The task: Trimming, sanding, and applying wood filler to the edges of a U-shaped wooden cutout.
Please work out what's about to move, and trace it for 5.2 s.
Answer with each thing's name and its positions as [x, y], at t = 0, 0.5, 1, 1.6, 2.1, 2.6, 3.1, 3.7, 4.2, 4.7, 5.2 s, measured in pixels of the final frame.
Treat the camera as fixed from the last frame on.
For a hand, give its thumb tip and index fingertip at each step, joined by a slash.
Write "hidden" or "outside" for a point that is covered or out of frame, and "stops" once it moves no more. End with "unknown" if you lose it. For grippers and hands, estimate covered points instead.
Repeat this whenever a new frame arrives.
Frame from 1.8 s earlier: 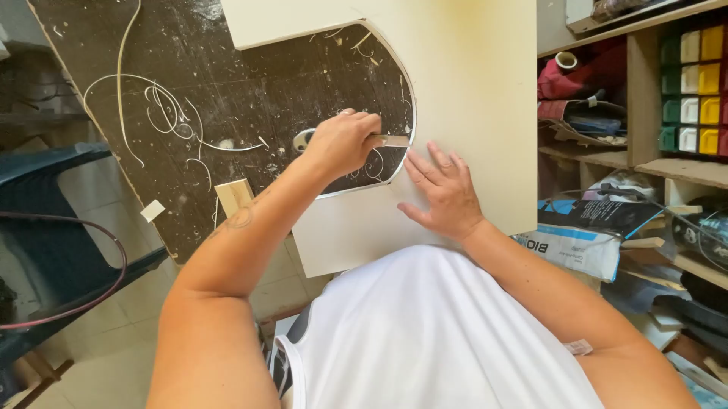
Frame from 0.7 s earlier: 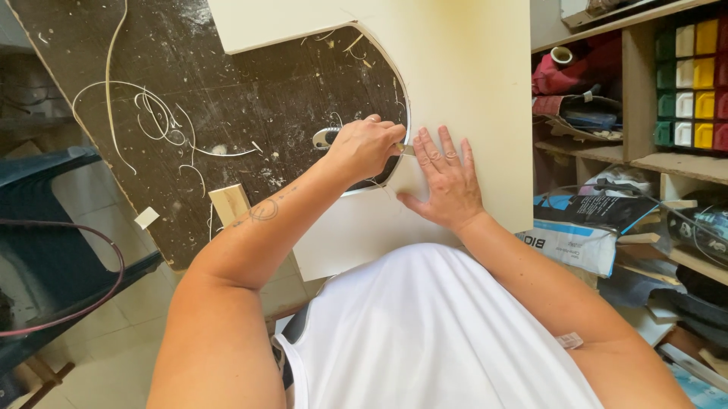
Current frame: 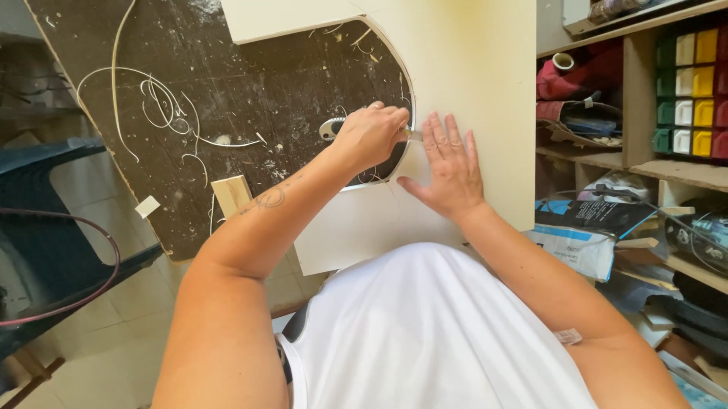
utility knife with grey and black handle: [371, 133] [374, 123] [369, 139] [362, 147] [358, 152] [352, 160] [334, 135] [353, 85] [366, 87] [374, 107] [377, 120]
left hand: [403, 137]/[398, 130] [409, 127]/[403, 120] [404, 145]/[401, 139] [399, 160]/[394, 151] [392, 168]/[388, 162] [384, 181]/[380, 173] [356, 128]/[347, 129] [371, 76]/[363, 74] [394, 77]/[384, 74] [404, 102]/[394, 98] [406, 116]/[398, 114]
right hand: [397, 182]/[424, 125] [400, 173]/[428, 112] [396, 193]/[421, 132] [393, 208]/[413, 148] [391, 222]/[406, 161] [388, 238]/[396, 178] [394, 198]/[407, 146] [408, 120]/[415, 78] [403, 120]/[411, 49] [410, 146]/[423, 77] [410, 165]/[427, 98]

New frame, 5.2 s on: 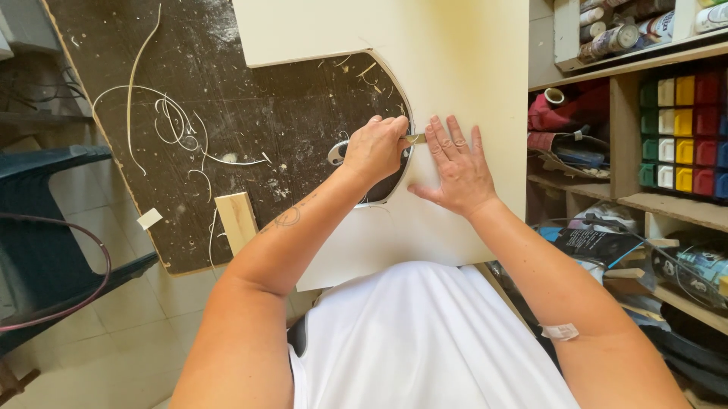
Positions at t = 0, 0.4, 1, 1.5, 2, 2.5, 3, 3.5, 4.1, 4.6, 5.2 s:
utility knife with grey and black handle: [377, 145] [375, 153] [361, 178] [365, 156] [372, 154] [368, 165] [355, 178] [354, 181] [321, 173] [282, 265] [260, 275]
left hand: [405, 144]/[397, 141] [403, 154]/[397, 150] [390, 185]/[386, 180] [393, 161]/[385, 156] [402, 161]/[397, 156] [398, 175]/[393, 170] [383, 196]/[380, 189] [380, 198]/[376, 191] [345, 183]/[342, 173] [292, 252]/[292, 253] [288, 265]/[281, 262]
right hand: [407, 190]/[425, 128] [405, 202]/[424, 141] [397, 235]/[411, 179] [406, 220]/[413, 184] [400, 207]/[424, 153] [397, 225]/[417, 168] [391, 249]/[399, 193] [392, 255]/[396, 199] [389, 241]/[395, 190] [377, 261]/[367, 209] [309, 249]/[309, 243]

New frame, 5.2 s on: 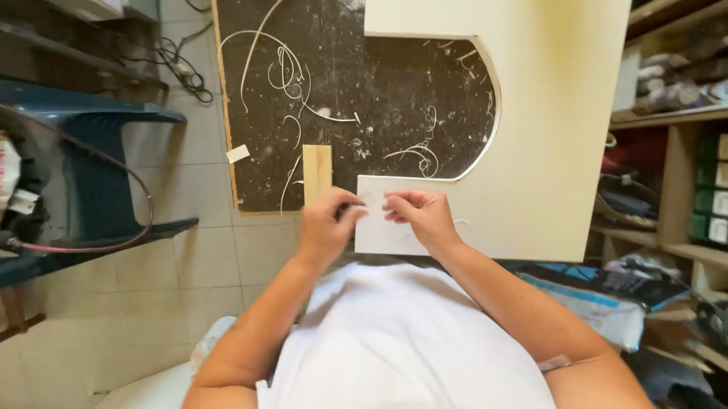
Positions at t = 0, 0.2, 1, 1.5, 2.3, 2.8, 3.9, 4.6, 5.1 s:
utility knife with grey and black handle: [339, 212] [283, 198] [278, 252] [149, 162] [269, 181] [443, 132] [439, 144] [434, 149] [428, 154]
left hand: [367, 208]/[361, 204] [297, 196]/[296, 196] [295, 251]/[292, 252] [164, 160]/[159, 168] [274, 182]/[278, 186] [455, 144]/[451, 136] [452, 160]/[459, 151] [447, 166]/[456, 158] [440, 172]/[449, 165]
right hand: [387, 199]/[386, 196] [434, 220]/[458, 190] [454, 288]/[476, 276] [447, 179]/[502, 151] [432, 179]/[471, 165] [446, 177]/[502, 152] [442, 182]/[485, 155] [435, 189]/[479, 163] [428, 195]/[472, 169]

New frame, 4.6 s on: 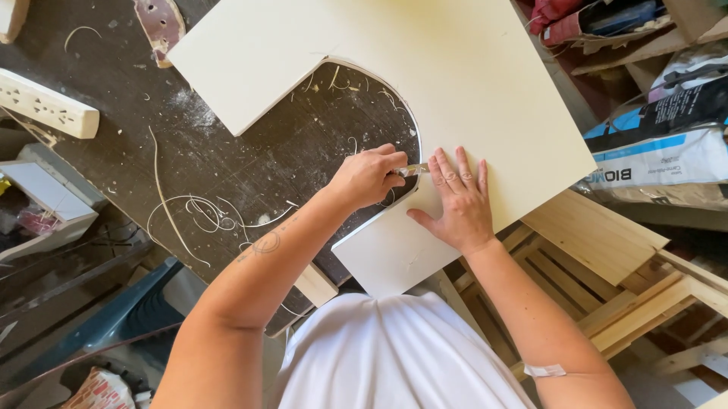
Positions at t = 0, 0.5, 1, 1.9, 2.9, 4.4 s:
utility knife with grey and black handle: [381, 175] [379, 183] [377, 183] [375, 174] [361, 178] [297, 182]
left hand: [404, 181]/[406, 167] [401, 191]/[405, 177] [400, 193]/[408, 180] [396, 193]/[403, 186] [380, 205]/[383, 198] [319, 189]/[313, 179]
right hand: [407, 213]/[429, 158] [405, 221]/[427, 169] [406, 226]/[427, 178] [402, 237]/[422, 193] [391, 254]/[403, 208] [308, 316]/[291, 295]

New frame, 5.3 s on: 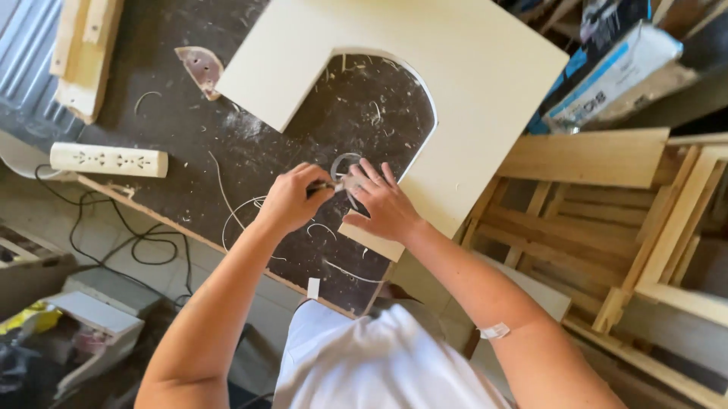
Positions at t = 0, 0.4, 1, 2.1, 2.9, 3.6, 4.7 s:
utility knife with grey and black handle: [311, 189] [368, 147] [393, 132] [384, 146] [367, 169] [354, 190] [331, 177]
left hand: [330, 194]/[329, 184] [382, 144]/[377, 145] [421, 138]/[410, 135] [408, 156]/[402, 152] [391, 180]/[386, 177] [371, 200]/[371, 195] [343, 179]/[339, 175]
right hand: [338, 223]/[349, 188] [387, 199]/[410, 164] [401, 215]/[431, 142] [403, 215]/[421, 162] [403, 217]/[403, 184] [399, 212]/[400, 192] [375, 198]/[402, 174]

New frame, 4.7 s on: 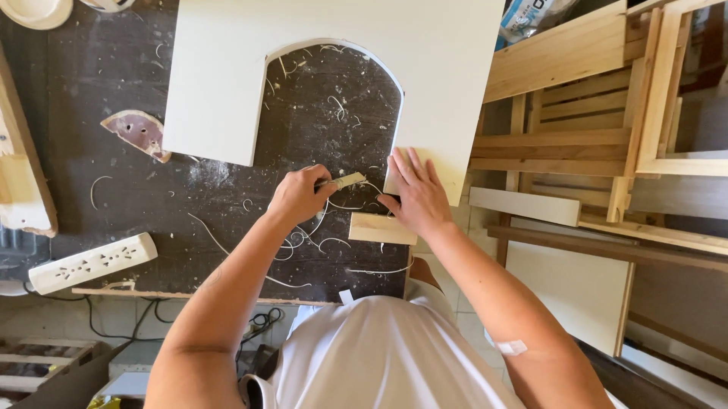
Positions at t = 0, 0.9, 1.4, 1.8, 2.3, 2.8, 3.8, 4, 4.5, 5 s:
utility knife with grey and black handle: [320, 189] [283, 202] stops
half-round sanding pad with holes: [136, 132] [136, 132] [81, 125] [321, 180] [400, 156] [403, 133] [404, 130] [408, 112] [411, 117] [404, 137]
left hand: [333, 188]/[328, 185] [248, 166]/[217, 159] [76, 142]/[81, 135] [333, 177]/[326, 166] [402, 146]/[391, 149] [403, 124]/[394, 128] [406, 131]/[392, 136] [412, 106]/[397, 111] [410, 109]/[400, 114] [407, 129]/[393, 135]
right hand: [373, 196]/[389, 159] [368, 210]/[383, 169] [367, 217]/[375, 178] [417, 169]/[436, 139] [423, 147]/[487, 105] [423, 144]/[490, 101] [423, 144]/[488, 98] [423, 146]/[485, 102] stops

